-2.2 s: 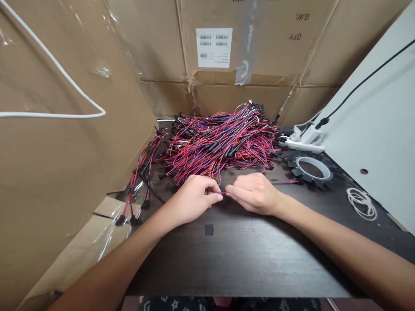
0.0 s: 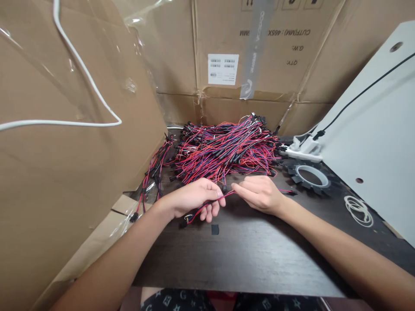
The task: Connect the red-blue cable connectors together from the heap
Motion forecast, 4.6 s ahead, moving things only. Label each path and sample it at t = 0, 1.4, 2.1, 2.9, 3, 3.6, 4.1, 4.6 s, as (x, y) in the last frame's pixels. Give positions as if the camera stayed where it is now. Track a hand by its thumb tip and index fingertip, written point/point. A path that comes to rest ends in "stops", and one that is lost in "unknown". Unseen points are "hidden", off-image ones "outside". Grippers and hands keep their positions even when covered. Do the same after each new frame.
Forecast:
red-blue cable with black connectors: (230, 194) (228, 202) (230, 207) (231, 210) (230, 209) (231, 208) (231, 211) (231, 215)
left hand: (226, 195)/(224, 207) (223, 204)/(222, 208) (216, 208)/(217, 210) (225, 208)/(225, 212) (224, 207)/(225, 212) (226, 206)/(228, 213) (227, 211)/(226, 214) (231, 215)/(228, 222)
right hand: (239, 190)/(233, 190) (234, 202)/(233, 206) (241, 209)/(242, 214) (231, 209)/(231, 216) (231, 208)/(232, 215) (237, 208)/(233, 216) (234, 212)/(234, 217) (236, 217)/(233, 223)

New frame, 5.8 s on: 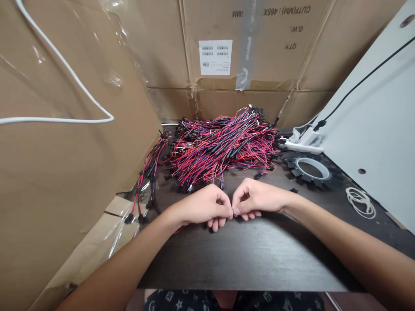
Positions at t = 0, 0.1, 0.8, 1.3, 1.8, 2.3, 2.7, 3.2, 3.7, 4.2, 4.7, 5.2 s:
red-blue cable with black connectors: (233, 215) (232, 214) (228, 207) (229, 203) (229, 205) (229, 206) (228, 205) (227, 204) (228, 198) (231, 187) (226, 193) (227, 194)
left hand: (229, 214)/(231, 220) (230, 215)/(229, 221) (220, 212)/(217, 216) (224, 209)/(222, 215) (225, 208)/(223, 213) (229, 210)/(225, 215) (224, 209)/(221, 213) (223, 208)/(220, 212) (226, 204)/(223, 211) (217, 203)/(221, 205) (219, 199)/(224, 200) (225, 196)/(223, 201)
right hand: (236, 214)/(236, 217) (236, 215)/(237, 217) (244, 209)/(246, 208) (242, 205)/(243, 204) (236, 211)/(230, 210) (235, 209)/(235, 210) (235, 181)/(239, 196) (236, 192)/(241, 202) (238, 197)/(240, 200) (247, 183)/(244, 186) (230, 191)/(227, 198) (232, 196)/(228, 200)

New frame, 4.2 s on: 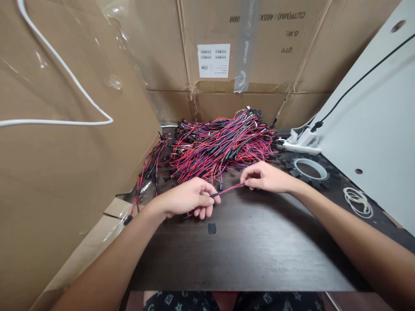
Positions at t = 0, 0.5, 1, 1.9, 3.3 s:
red-blue cable with black connectors: (230, 188) (225, 194) (226, 196) (226, 196) (186, 217)
left hand: (216, 204)/(220, 206) (218, 201)/(223, 202) (224, 197)/(222, 202) (222, 193)/(219, 201) (163, 123)/(166, 121)
right hand: (246, 184)/(243, 188) (229, 193)/(226, 199) (231, 197)/(227, 202) (228, 196)/(228, 203) (226, 248)/(206, 227)

